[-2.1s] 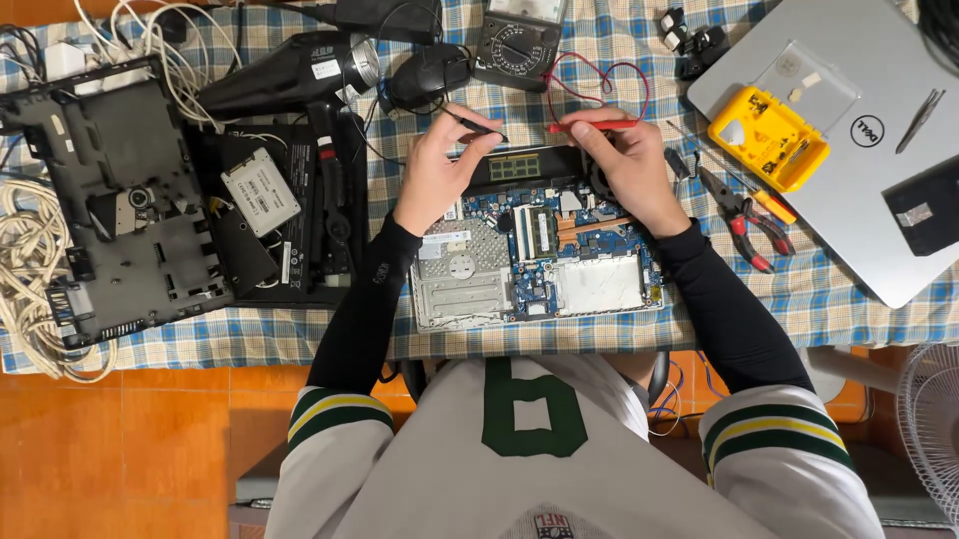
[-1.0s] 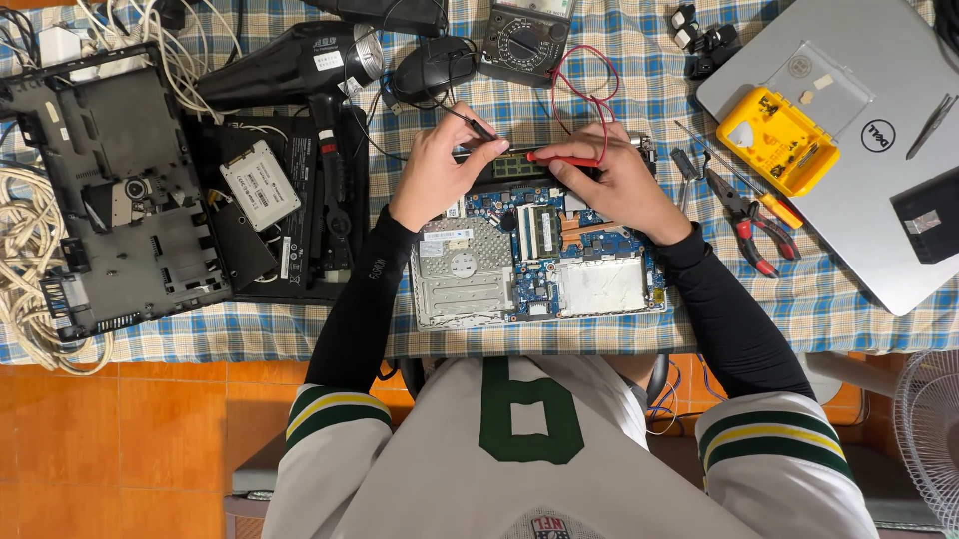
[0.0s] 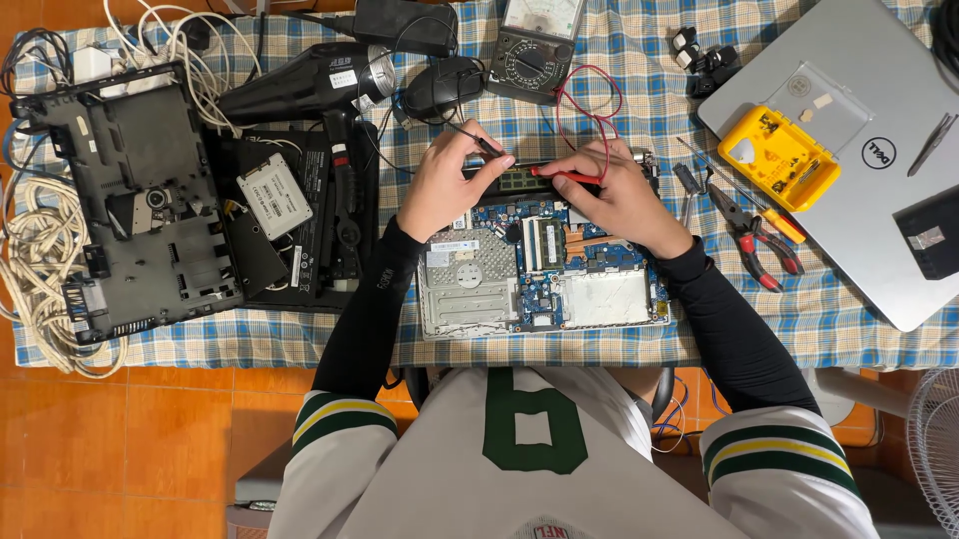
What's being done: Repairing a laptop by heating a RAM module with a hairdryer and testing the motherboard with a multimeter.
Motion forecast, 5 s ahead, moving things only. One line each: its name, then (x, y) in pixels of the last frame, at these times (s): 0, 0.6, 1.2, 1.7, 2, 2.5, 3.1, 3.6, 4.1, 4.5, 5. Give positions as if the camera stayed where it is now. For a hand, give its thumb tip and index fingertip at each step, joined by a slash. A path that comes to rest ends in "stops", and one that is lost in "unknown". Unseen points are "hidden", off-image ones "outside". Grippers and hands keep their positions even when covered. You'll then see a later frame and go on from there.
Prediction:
red multimeter probe: (566, 175) (568, 176) (567, 175) (566, 178) (565, 178) (565, 179) (567, 180) (574, 179) (582, 176) (584, 176) (591, 174)
right hand: (556, 186)/(544, 174) (558, 187)/(547, 175) (557, 187)/(545, 177) (556, 188)/(544, 176) (556, 189)/(543, 179) (556, 190)/(542, 178) (557, 192)/(544, 179) (563, 187)/(552, 180) (572, 183)/(561, 178) (577, 181)/(565, 177) (581, 177)/(571, 176)

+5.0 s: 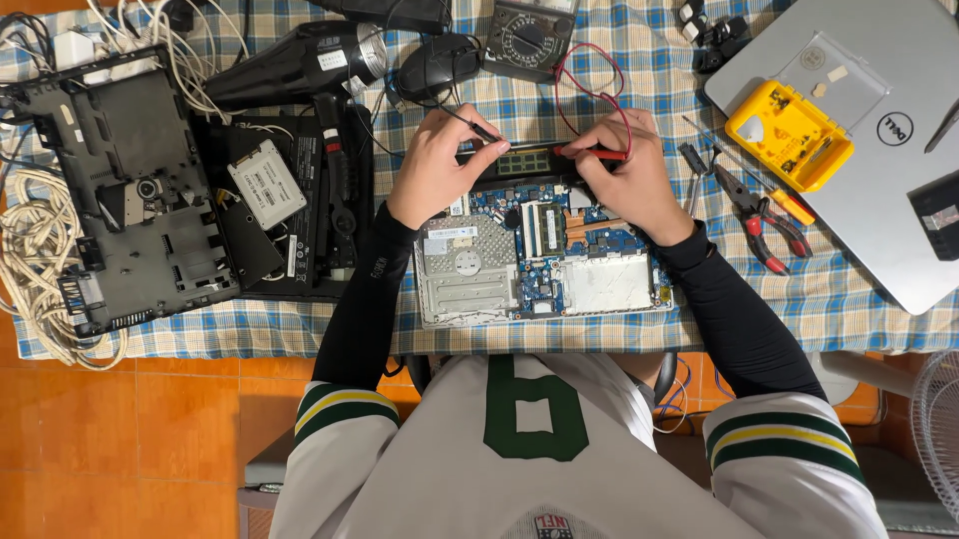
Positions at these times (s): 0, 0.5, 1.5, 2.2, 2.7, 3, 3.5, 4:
red multimeter probe: (592, 153) (595, 153) (578, 160) (571, 164) (566, 167) stops
right hand: (582, 156)/(572, 155) (583, 154)/(573, 157) (570, 165)/(558, 163) (562, 172)/(549, 166) (556, 177)/(544, 168) stops

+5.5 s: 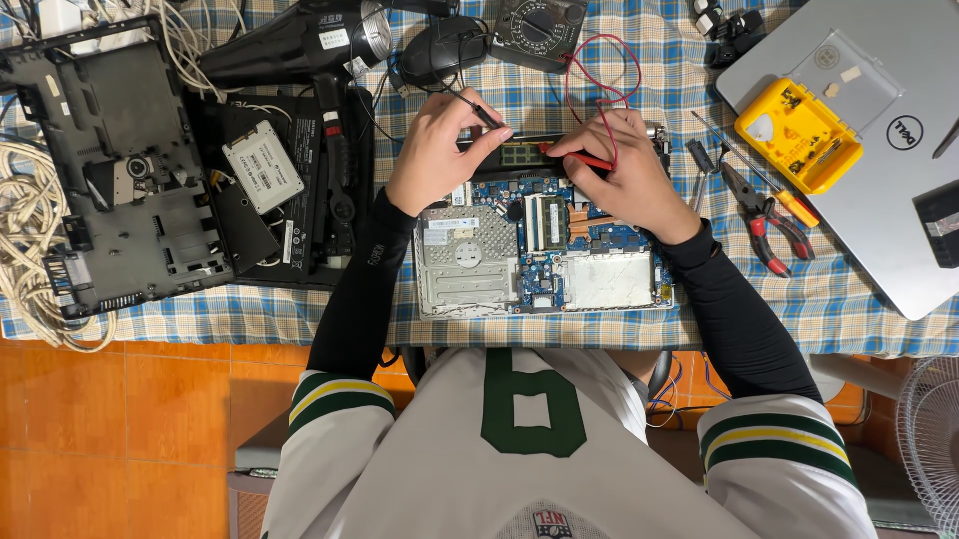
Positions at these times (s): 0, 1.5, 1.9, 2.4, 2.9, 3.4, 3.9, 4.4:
black multimeter probe: (485, 117) (482, 113) (481, 113) (479, 110) (479, 100) (482, 94) (470, 75) (534, 115)
red multimeter probe: (578, 157) (603, 150) (606, 149) (596, 126) (586, 132) (602, 120) (612, 107) (648, 95)
left hand: (508, 135)/(496, 121) (505, 134)/(489, 118) (504, 132)/(487, 118) (503, 128)/(484, 116) (502, 117)/(484, 103) (502, 105)/(483, 94) (493, 83)/(477, 66) (544, 141)/(538, 114)
right hand: (569, 163)/(554, 156) (595, 149)/(586, 150) (596, 147)/(587, 148) (580, 136)/(567, 126) (567, 149)/(556, 142) (584, 126)/(574, 130) (597, 113)/(587, 104) (643, 95)/(620, 84)

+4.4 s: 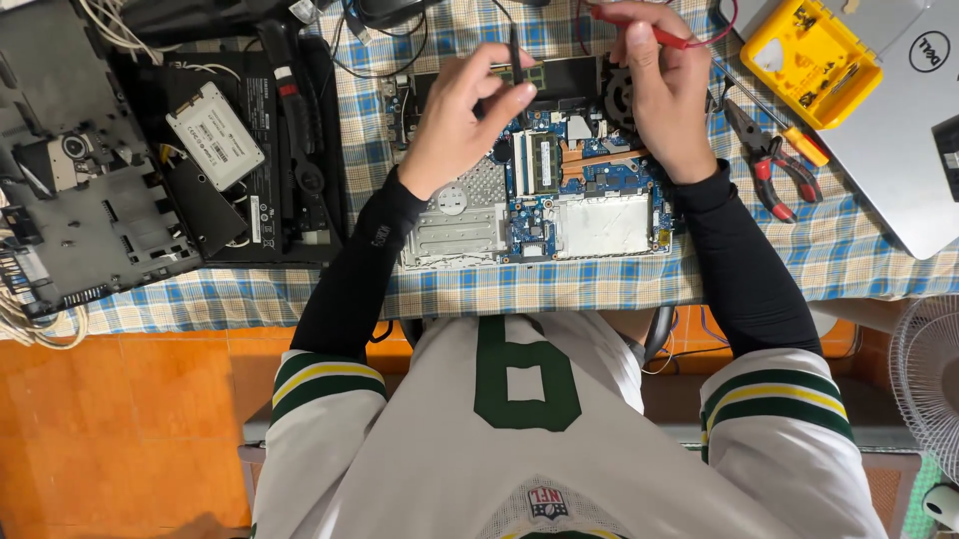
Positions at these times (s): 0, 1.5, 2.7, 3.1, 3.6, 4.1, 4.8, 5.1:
black multimeter probe: (515, 60) (536, 77) (541, 79) (539, 79) (541, 78) (539, 74) stops
red multimeter probe: (640, 28) (569, 206) (539, 228) (548, 231) (551, 231) (551, 225) (550, 233) (546, 236)
left hand: (527, 89)/(519, 59) (542, 112)/(545, 80) (546, 115)/(541, 83) (543, 116)/(544, 80) (546, 112)/(541, 75) stops
right hand: (635, 29)/(609, 18) (563, 205)/(559, 191) (526, 232)/(518, 205) (533, 232)/(525, 208) (532, 234)/(522, 218) (533, 227)/(524, 211) (533, 237)/(532, 231) (528, 241)/(525, 232)

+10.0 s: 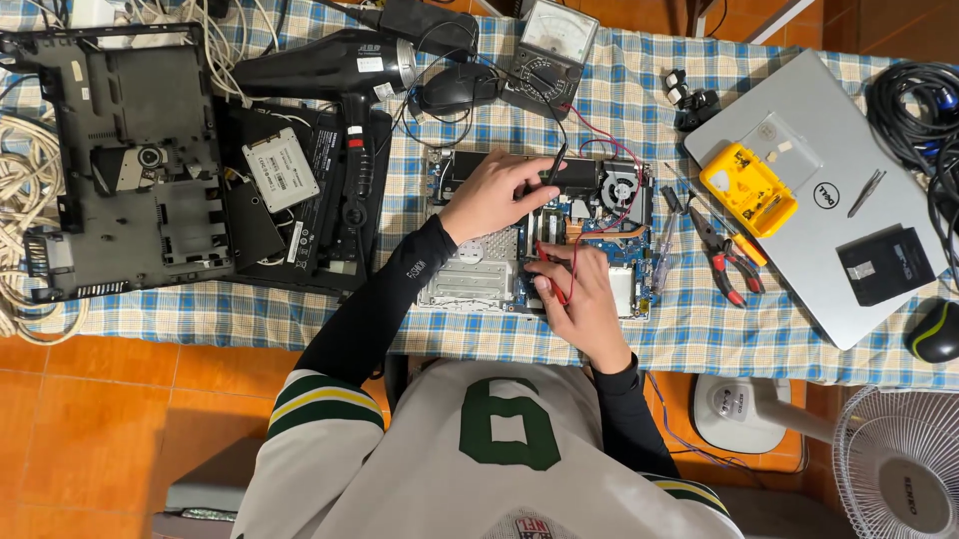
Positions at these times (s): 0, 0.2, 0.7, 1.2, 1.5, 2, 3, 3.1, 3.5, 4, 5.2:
black multimeter probe: (556, 166) (555, 167) (553, 164) (549, 167) (547, 169) (547, 172) (533, 168) (531, 167) (525, 166) (528, 186) (530, 192)
red multimeter probe: (553, 279) (551, 278) (552, 277) (550, 275) (567, 263) (555, 268) (594, 278) (594, 275) (586, 291) (563, 302) (546, 307)
right hand: (538, 278)/(533, 267) (538, 278)/(533, 266) (536, 277)/(532, 265) (537, 276)/(530, 261) (555, 266)/(550, 245) (545, 268)/(542, 247) (579, 284)/(571, 265) (582, 280)/(574, 262) (576, 283)/(563, 269) (555, 294)/(546, 280) (536, 301)/(531, 286)

